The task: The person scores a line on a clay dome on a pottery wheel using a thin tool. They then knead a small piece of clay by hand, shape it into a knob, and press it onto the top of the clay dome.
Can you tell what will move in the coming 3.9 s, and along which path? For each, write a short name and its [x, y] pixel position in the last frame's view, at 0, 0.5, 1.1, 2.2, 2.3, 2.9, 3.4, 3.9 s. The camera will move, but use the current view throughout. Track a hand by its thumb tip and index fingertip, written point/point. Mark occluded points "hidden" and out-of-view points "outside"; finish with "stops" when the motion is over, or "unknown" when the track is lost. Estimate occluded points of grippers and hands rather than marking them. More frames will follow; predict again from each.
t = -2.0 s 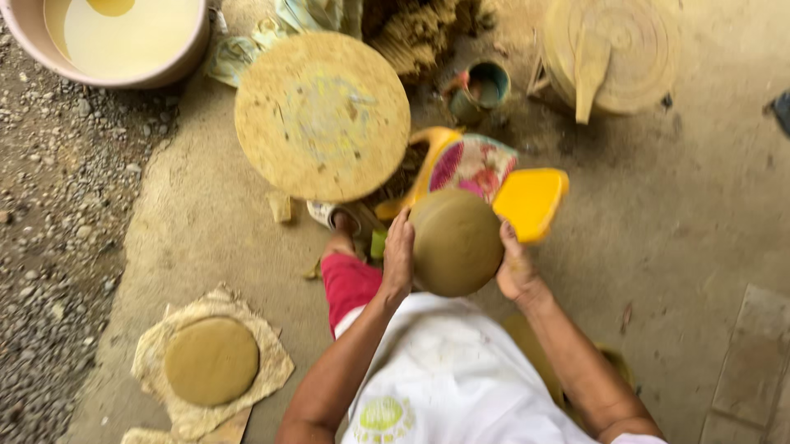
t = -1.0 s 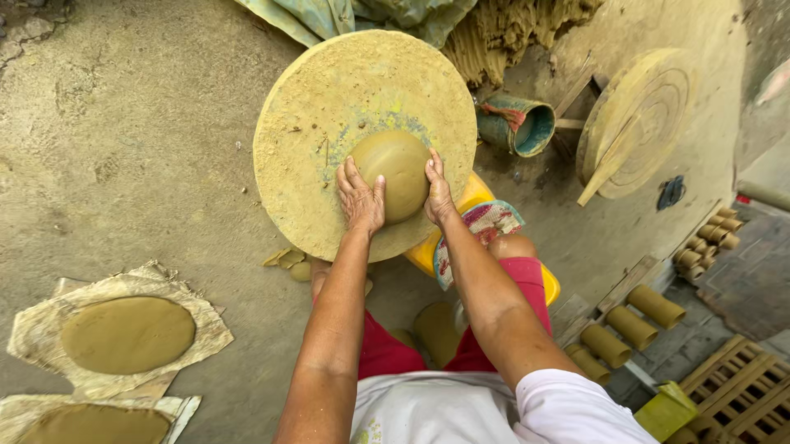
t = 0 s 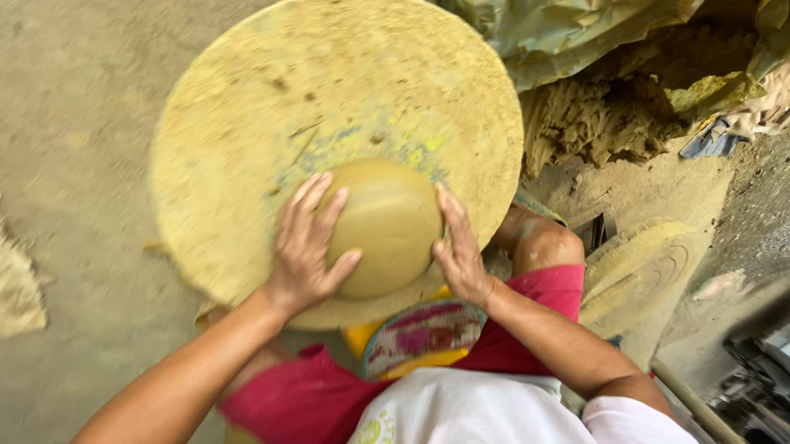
clay dome: [377, 228] [398, 258] [393, 239] stops
round pottery wheel: [336, 160] [336, 160] [404, 126] [421, 162] stops
green plastic cup: [297, 242] [297, 242] [297, 242] [297, 242] [297, 242] [312, 214] [309, 224] [302, 228]
left hand: [363, 252]/[343, 191] [361, 239]/[343, 192] [248, 381]/[262, 370] [318, 246]/[310, 239] [301, 245]/[289, 240] [308, 214]/[289, 206] [327, 231]/[313, 227] [323, 241]/[321, 225]
right hand: [438, 243]/[442, 197] [435, 235]/[438, 195] [449, 175]/[474, 139] [530, 159]/[569, 116] [534, 158]/[571, 116] [523, 162]/[563, 117] [525, 162]/[565, 117] [535, 156]/[566, 115]

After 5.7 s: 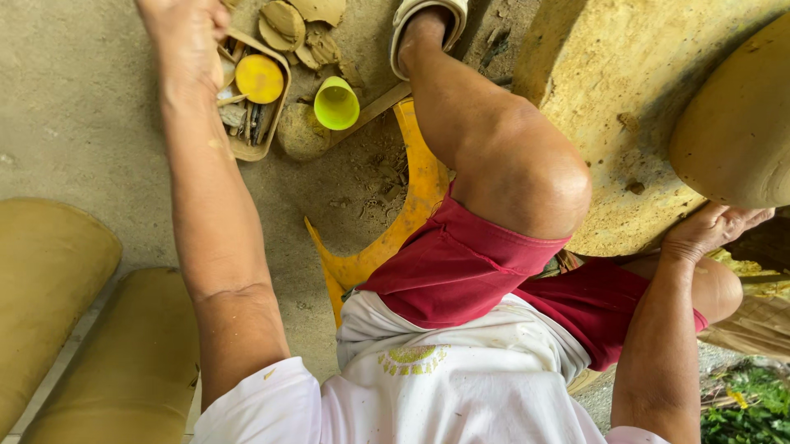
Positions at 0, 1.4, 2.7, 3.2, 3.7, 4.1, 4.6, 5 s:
round pottery wheel: [660, 111] [660, 111] [660, 111] [660, 111] [660, 111] [660, 111] outside outside
flat wooden stick: hidden [369, 285] [186, 151] hidden hidden hidden [136, 66] [136, 66]
thin needle tool: hidden hidden outside outside outside outside [785, 276] [787, 256]
right hand: [748, 187]/outside [658, 243]/[679, 229] outside unknown

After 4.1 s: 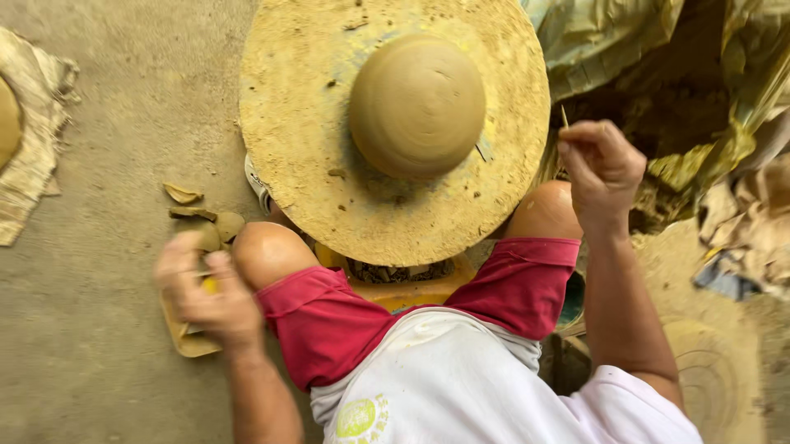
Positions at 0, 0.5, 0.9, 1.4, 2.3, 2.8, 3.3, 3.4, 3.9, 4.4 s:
round pottery wheel: [395, 111] [407, 126] [411, 120] [402, 120] [396, 114] stops
thin needle tool: [565, 120] [590, 218] [544, 215] [527, 215] [513, 233] [499, 211] [485, 181] [479, 161] [452, 128] [450, 124]
left hand: [223, 257]/[207, 244] [441, 313]/[428, 264] [429, 295]/[437, 259] [415, 299]/[419, 257] [441, 307]/[431, 257] [412, 279]/[395, 241] [407, 299]/[400, 257] [410, 295]/[405, 249] [404, 177]/[370, 111] [400, 174]/[353, 110]
right hand: [562, 140]/[564, 140] [559, 233]/[562, 224] [522, 227]/[529, 213] [509, 223]/[507, 218] [493, 233]/[496, 226] [479, 214]/[486, 205] [466, 184]/[469, 172] [460, 167]/[461, 159] [442, 137]/[441, 135] [440, 131]/[439, 131]

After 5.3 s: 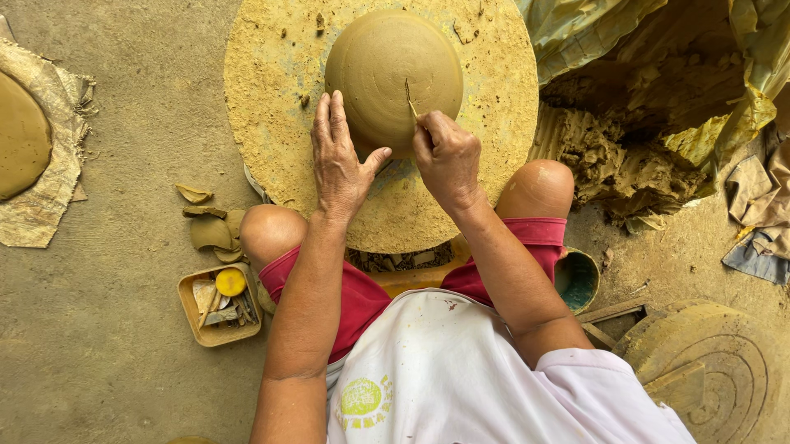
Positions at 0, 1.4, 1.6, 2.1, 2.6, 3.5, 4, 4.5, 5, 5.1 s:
thin needle tool: [412, 110] [414, 96] [418, 109] [422, 133] [470, 145] [414, 95] [419, 124] [423, 133] [403, 94] [403, 93]
left hand: [390, 154]/[334, 92] [390, 153]/[335, 92] [390, 153]/[335, 92] [382, 157]/[324, 93] [348, 171]/[293, 120] [395, 159]/[337, 93] stops
right hand: [422, 118]/[420, 129] [422, 107]/[421, 111] [426, 118]/[424, 125] [438, 142]/[433, 145] [476, 153]/[472, 156] [421, 105]/[419, 109] [427, 134]/[425, 140] [431, 144]/[429, 147] [411, 106]/[408, 109] [409, 106]/[407, 109]

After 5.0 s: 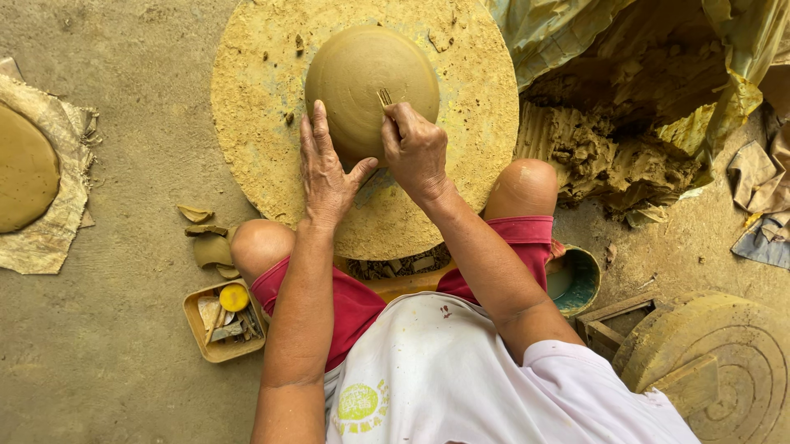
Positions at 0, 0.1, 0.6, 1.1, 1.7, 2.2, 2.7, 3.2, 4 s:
thin needle tool: [381, 101] [381, 101] [387, 117] [392, 141] [429, 136] [401, 104] [394, 104] [401, 125] [417, 141]
left hand: [379, 165]/[317, 105] [380, 165]/[316, 105] [380, 164]/[317, 104] [383, 164]/[318, 106] [380, 163]/[311, 110] [376, 166]/[309, 110] [376, 166]/[308, 110] [378, 165]/[310, 111] [361, 148]/[313, 116]
right hand: [390, 112]/[388, 115] [388, 112]/[387, 115] [391, 123]/[391, 130] [397, 150]/[399, 156] [437, 147]/[437, 136] [405, 115]/[405, 107] [400, 111]/[398, 109] [409, 136]/[406, 136] [427, 154]/[427, 145]

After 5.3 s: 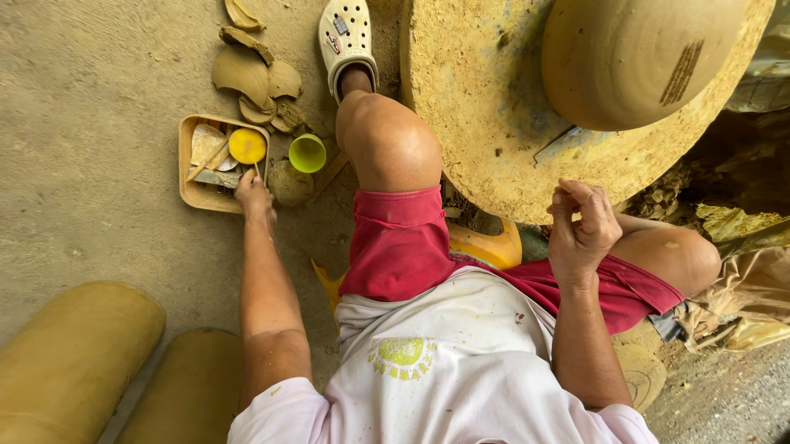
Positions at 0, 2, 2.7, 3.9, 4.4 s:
right hand: [560, 189]/[562, 183] [677, 315]/[680, 306] [565, 289]/[562, 288] [686, 86]/[668, 79] [671, 87]/[661, 77]

